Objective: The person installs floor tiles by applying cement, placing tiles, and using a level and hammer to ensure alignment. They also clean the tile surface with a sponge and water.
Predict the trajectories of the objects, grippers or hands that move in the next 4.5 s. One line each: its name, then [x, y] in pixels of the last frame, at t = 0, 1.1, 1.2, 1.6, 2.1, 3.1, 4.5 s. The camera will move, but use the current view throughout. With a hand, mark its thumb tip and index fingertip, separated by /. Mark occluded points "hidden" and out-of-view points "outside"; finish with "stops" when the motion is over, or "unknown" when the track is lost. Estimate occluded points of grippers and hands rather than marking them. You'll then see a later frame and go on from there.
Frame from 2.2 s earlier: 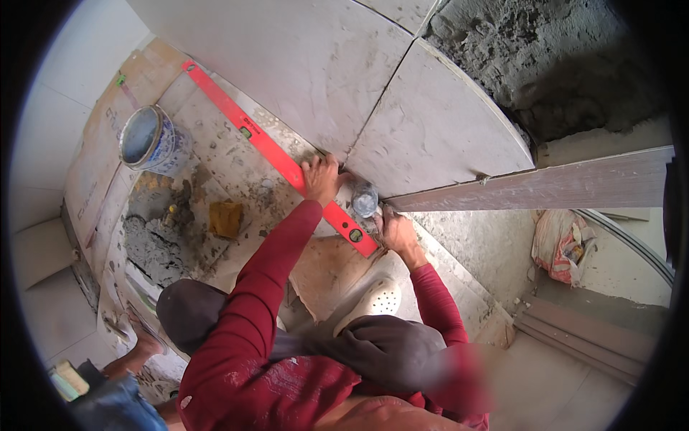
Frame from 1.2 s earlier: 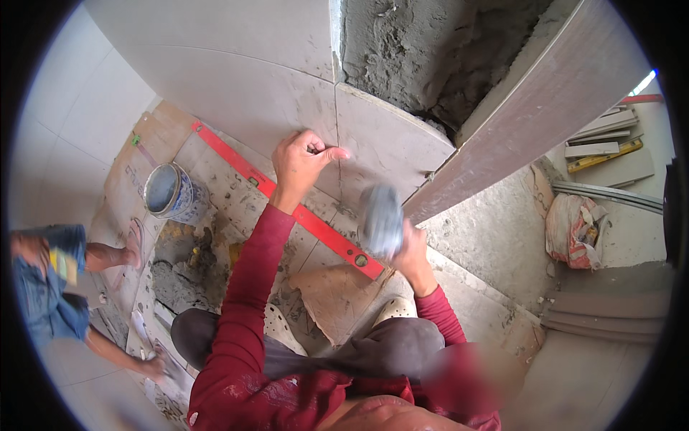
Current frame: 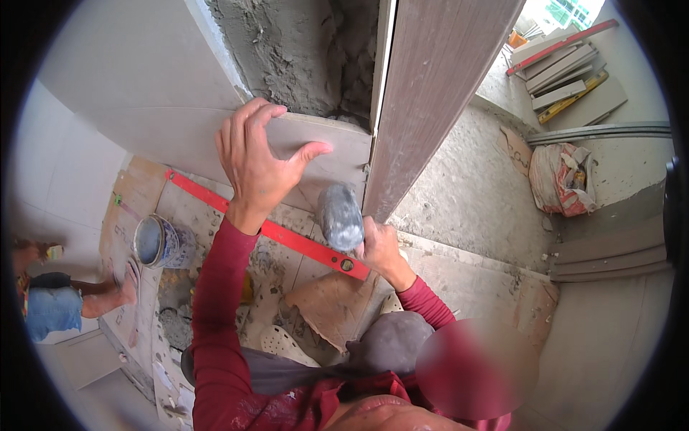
red spirit level: [267, 228] [267, 228] [267, 228] [270, 220] [255, 189] [232, 179] [253, 230]
rubber mallet with wooden handle: [344, 224] [438, 260] [437, 261] [447, 260] [447, 260] [437, 264] [324, 222]
left hand: [326, 145]/[279, 107] [300, 179]/[267, 157] [297, 185]/[269, 162] [272, 222]/[266, 229] [215, 180]/[221, 180] [200, 159]/[202, 161] [314, 175]/[253, 164]
right hand: [351, 239]/[359, 228] [433, 264]/[442, 265] [432, 267]/[441, 266] [354, 271]/[364, 247] [346, 245]/[357, 209] [418, 260]/[438, 243] [336, 231]/[349, 218]

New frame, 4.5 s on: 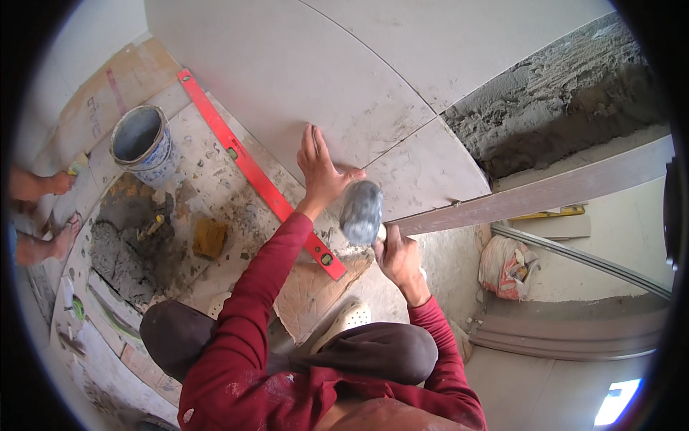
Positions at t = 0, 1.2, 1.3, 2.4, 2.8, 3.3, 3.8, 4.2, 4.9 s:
red spirit level: [253, 172] [253, 172] [253, 172] [253, 172] [253, 172] [252, 182] [295, 142] [292, 130] [268, 130]
rubber mallet with wooden handle: [366, 219] [371, 249] [367, 252] [384, 276] [395, 280] stops
left hand: [366, 173]/[315, 127] [336, 189]/[296, 142] [327, 193]/[289, 149] [293, 199]/[280, 165] [257, 184]/[261, 150] [233, 171]/[227, 169] [235, 86]/[245, 85] [225, 71]/[229, 73] [202, 66]/[204, 72]
right hand: [372, 231]/[386, 225] [369, 266]/[380, 263] [365, 269]/[375, 265] [381, 285]/[388, 287] [386, 281]/[399, 277] [314, 267]/[327, 247] [375, 249]/[396, 223] [388, 246]/[404, 233] [367, 239]/[384, 227]

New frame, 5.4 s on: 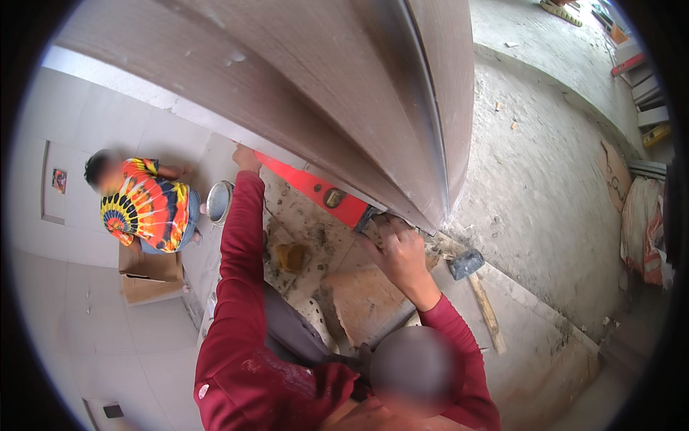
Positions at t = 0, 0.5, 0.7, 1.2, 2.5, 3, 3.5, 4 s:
red spirit level: [289, 173] [289, 171] [293, 177] [295, 182] [299, 166] [295, 171] [304, 166] [303, 170]
left hand: [240, 137]/[249, 136] [240, 138]/[249, 138] [240, 139]/[249, 139] [238, 144]/[248, 142] [242, 148]/[252, 146] [241, 148]/[248, 148] [250, 144]/[258, 147] [255, 148]/[263, 152]
right hand: [361, 239]/[378, 221] [364, 241]/[383, 227] [369, 248]/[386, 232] [372, 261]/[396, 259] [383, 278]/[397, 266] [376, 279]/[391, 268] [383, 277]/[392, 267] [400, 271]/[406, 255]

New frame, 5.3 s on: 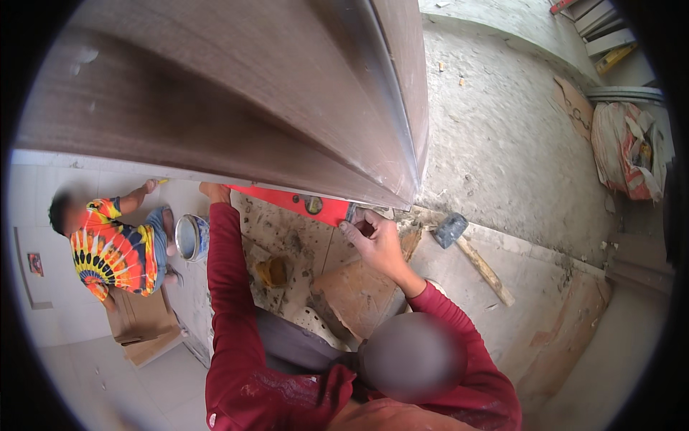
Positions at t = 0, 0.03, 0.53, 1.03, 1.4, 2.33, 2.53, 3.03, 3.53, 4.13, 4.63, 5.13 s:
red spirit level: [273, 196] [274, 197] [284, 199] [295, 200] [289, 199] [280, 194] stops
left hand: [206, 164]/[215, 162] [207, 166]/[216, 164] [259, 186]/[267, 185] [276, 189]/[282, 187] [275, 188]/[278, 192] [232, 158]/[210, 151] [242, 142]/[227, 137] [286, 148]/[280, 152] stops
right hand: [343, 227]/[351, 230] [345, 227]/[352, 231] [391, 250]/[392, 253] [398, 249]/[408, 253] [390, 234]/[398, 217] [326, 217]/[280, 199] [245, 165]/[216, 133] [249, 132]/[267, 107] [251, 119]/[267, 98] [259, 114]/[276, 99] [256, 119]/[270, 103] [253, 122]/[271, 106]

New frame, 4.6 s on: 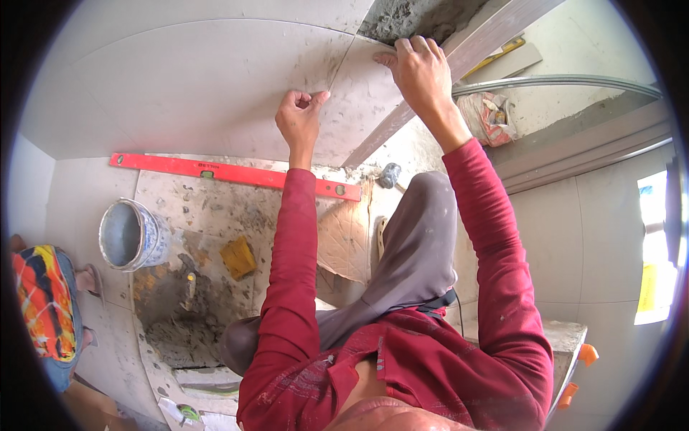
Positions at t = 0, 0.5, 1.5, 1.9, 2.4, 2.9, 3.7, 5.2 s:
left hand: [326, 93]/[308, 103] [325, 92]/[308, 103] [327, 89]/[309, 103] [329, 87]/[309, 103] [331, 88]/[308, 102] [329, 87]/[306, 103] [312, 127]/[293, 129] [295, 159]/[279, 162]
right hand: [380, 55]/[401, 52] [378, 56]/[399, 54] [356, 56]/[382, 41] [355, 56]/[381, 41] [354, 56]/[380, 41] [351, 57]/[378, 40] [383, 67]/[388, 47] [382, 71]/[386, 56]

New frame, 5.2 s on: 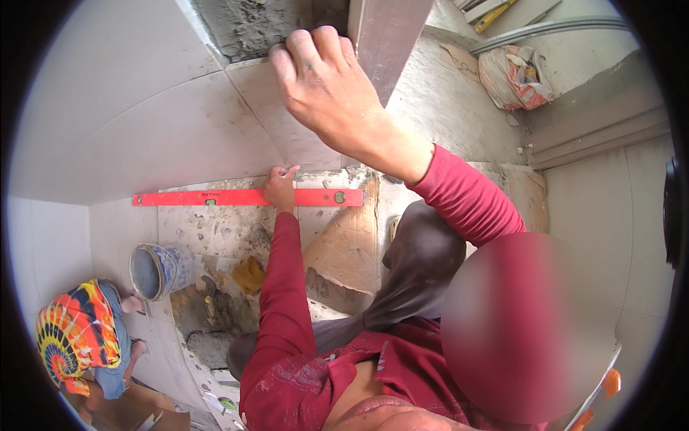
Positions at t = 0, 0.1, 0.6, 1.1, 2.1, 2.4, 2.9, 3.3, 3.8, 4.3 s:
red spirit level: [241, 197] [241, 197] [243, 200] [239, 200] [227, 169] stops
left hand: [296, 167]/[282, 172] [296, 167]/[281, 173] [274, 186]/[265, 184] [226, 202]/[233, 201] [180, 170]/[182, 168] [179, 170]/[181, 169] [181, 163]/[185, 164] stops
right hand: [300, 81]/[296, 61] [298, 82]/[296, 63] [429, 124]/[432, 106] [339, 216]/[337, 191] [342, 170]/[351, 135] [342, 171]/[351, 134] [338, 166]/[349, 131] [333, 170]/[344, 138] [332, 168]/[344, 143] [332, 168]/[346, 146]

